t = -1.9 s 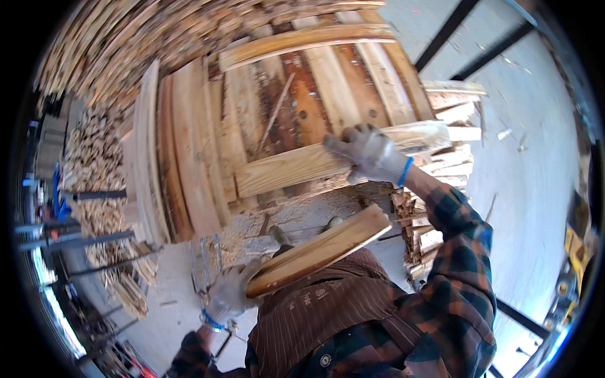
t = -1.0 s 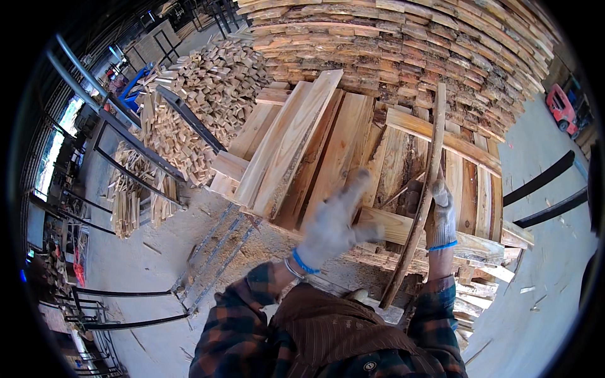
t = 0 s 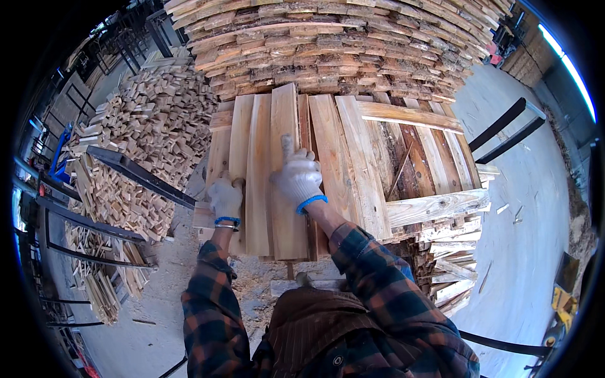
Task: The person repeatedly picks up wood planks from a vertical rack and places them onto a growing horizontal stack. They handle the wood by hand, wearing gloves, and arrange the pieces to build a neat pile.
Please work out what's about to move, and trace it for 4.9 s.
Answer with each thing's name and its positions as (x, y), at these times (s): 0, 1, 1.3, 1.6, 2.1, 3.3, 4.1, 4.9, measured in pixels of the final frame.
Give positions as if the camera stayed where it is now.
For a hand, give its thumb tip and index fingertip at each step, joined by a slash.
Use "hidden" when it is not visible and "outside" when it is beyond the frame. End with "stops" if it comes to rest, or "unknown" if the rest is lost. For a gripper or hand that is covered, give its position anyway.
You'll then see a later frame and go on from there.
smooth pale plank: (286, 170) (309, 173) (392, 165) (381, 170) (382, 161) (378, 154) (384, 153) (385, 162)
wide tan plank: (331, 161) (331, 161) (331, 161) (331, 161) (342, 168) (336, 170) stops
light tan plank: (259, 175) (267, 151) (286, 152) (287, 166) (281, 173) stops
tan plank with dark bark edge: hidden hidden hidden hidden (246, 157) (230, 179) (214, 179) (212, 170)
left hand: (236, 184)/(227, 176) (283, 181)/(253, 159) (316, 190)/(287, 151) (298, 179)/(281, 144) (288, 174)/(272, 143) (230, 168)/(219, 161) (218, 169)/(196, 153) (216, 158)/(200, 147)
right hand: (271, 179)/(287, 140) (313, 158)/(313, 143) (396, 158)/(393, 142) (379, 157)/(385, 146) (332, 168)/(345, 145) (379, 171)/(395, 144) stops

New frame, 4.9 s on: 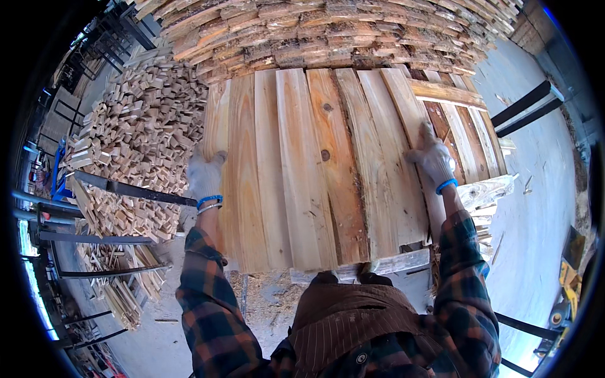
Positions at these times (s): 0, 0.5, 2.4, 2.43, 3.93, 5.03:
smooth pale plank: (416, 146) (417, 149) (427, 133) stops
tan plank with dark bark edge: (217, 170) (282, 158) (413, 192) (422, 188) (446, 143) (446, 143)
brown oval-grained plank: hidden hidden hidden hidden (500, 181) (492, 206)
left hand: (221, 157)/(200, 146) (288, 157)/(258, 133) (405, 169)/(406, 168) (414, 165)/(418, 165) (430, 179)/(415, 146) (427, 186)/(423, 156)
right hand: (408, 156)/(426, 124) (411, 151)/(424, 121) (453, 199)/(445, 167) (452, 193)/(438, 161) (461, 203)/(460, 188) (507, 239)/(502, 236)

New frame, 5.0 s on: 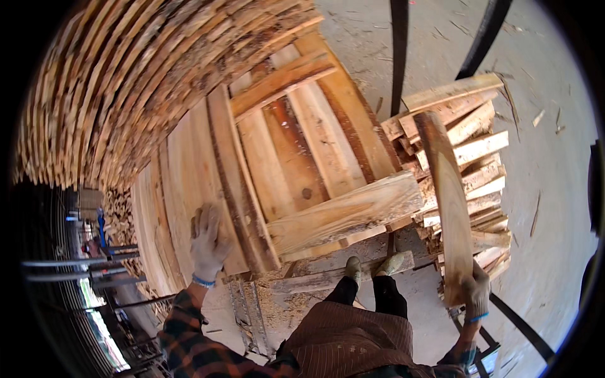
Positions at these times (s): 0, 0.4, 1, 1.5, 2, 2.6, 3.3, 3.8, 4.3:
brown oval-grained plank: (449, 203) (275, 164) (260, 168) hidden hidden hidden hidden hidden hidden
pale plank with dark knot: hidden hidden hidden hidden (467, 251) (467, 248) (448, 255) (445, 261) (417, 273)
rough grainy plank: hidden hidden (481, 242) (481, 242) (481, 242) (471, 236) (459, 237) (452, 245) (431, 255)
cream-colored plank: hidden hidden hidden (480, 263) (480, 263) (475, 256) (456, 264) (455, 270) (434, 281)
right hand: (464, 270)/(463, 259) (320, 228)/(321, 190) (262, 165)/(269, 152) (434, 277)/(437, 273) (445, 294)/(436, 290) (456, 266)/(449, 264) (429, 274)/(424, 273) (446, 277)/(440, 274) (435, 285)/(428, 277)

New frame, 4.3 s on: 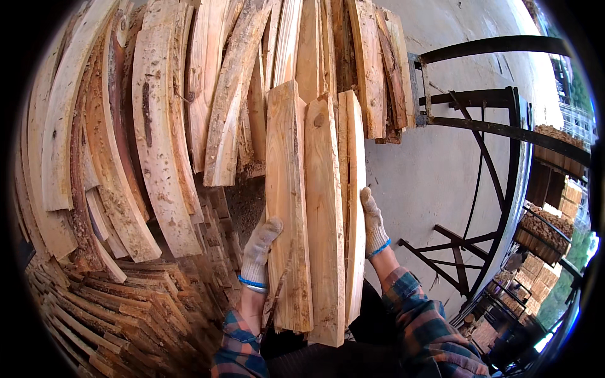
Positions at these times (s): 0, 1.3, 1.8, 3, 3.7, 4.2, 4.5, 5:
rough grainy plank: (286, 208) hidden hidden hidden outside outside outside hidden
left hand: (266, 222)/(273, 213) outside outside unknown

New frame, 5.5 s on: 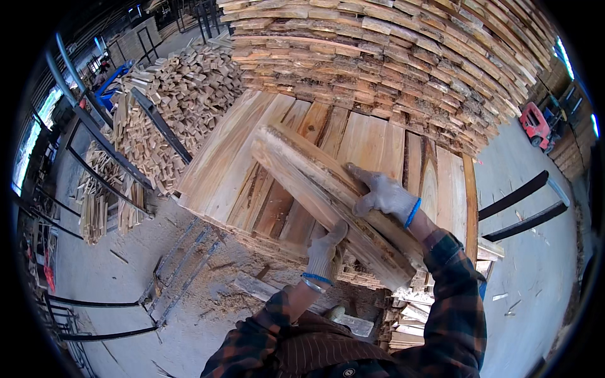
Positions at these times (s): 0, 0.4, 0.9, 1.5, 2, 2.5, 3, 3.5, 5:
pale plank with dark knot: (345, 203) (325, 181) (315, 178) (342, 189) (435, 179) (419, 150) (427, 149) stops
pinkish bark-edged plank: (331, 175) (327, 140) (301, 108) (306, 108) stops
rough grainy plank: (326, 213) (332, 232) (332, 232) (332, 232) (332, 232) (332, 232) (334, 230) (332, 229) (273, 212)
orange-tan plank: hidden (316, 157) (316, 157) (316, 157) (316, 157) (316, 157) (338, 182) (440, 218) (453, 224)
left hand: (337, 227)/(338, 225) (277, 186)/(259, 162) (287, 190)/(272, 166) (279, 181)/(262, 158) (338, 201)/(333, 181) (325, 200)/(319, 179) (334, 199)/(330, 178) (316, 241)/(337, 200) (263, 227)/(265, 189)
right hand: (360, 214)/(354, 173) (353, 169)/(345, 132) (305, 121)/(298, 103) (349, 220)/(345, 176) (440, 202)/(439, 169) (427, 162)/(428, 154) (350, 199)/(349, 170) (424, 248)/(433, 217) (318, 245)/(318, 215)

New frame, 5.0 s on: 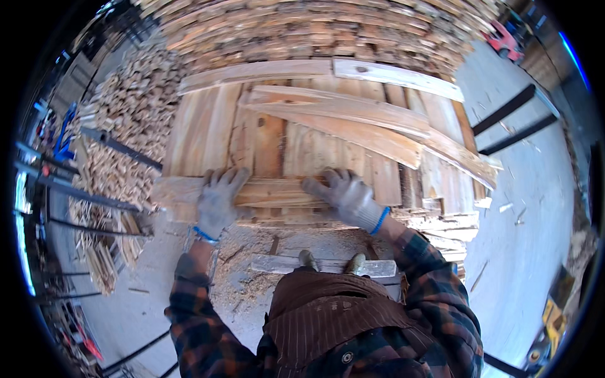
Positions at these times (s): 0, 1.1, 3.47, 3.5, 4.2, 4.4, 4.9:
rough grainy plank: (260, 194) (210, 184) stops
orange plank with red bark edge: (340, 130) (346, 126) (278, 149) (268, 150) (207, 131) (166, 146) (178, 137)
tan streaked plank: (345, 106) (327, 113) (255, 141) (242, 141) (240, 132) (219, 141) (204, 138)
left hand: (256, 213)/(244, 172) (346, 144)/(353, 141) (265, 145)/(237, 123) (255, 145)/(230, 124) (204, 129)/(212, 123) (166, 144)/(170, 138) (175, 139)/(179, 134)
right hand: (320, 210)/(309, 180) (390, 164)/(384, 124) (369, 168)/(366, 132) (351, 158)/(351, 122) (235, 126)/(250, 112) (226, 147)/(244, 124) (202, 145)/(215, 139)

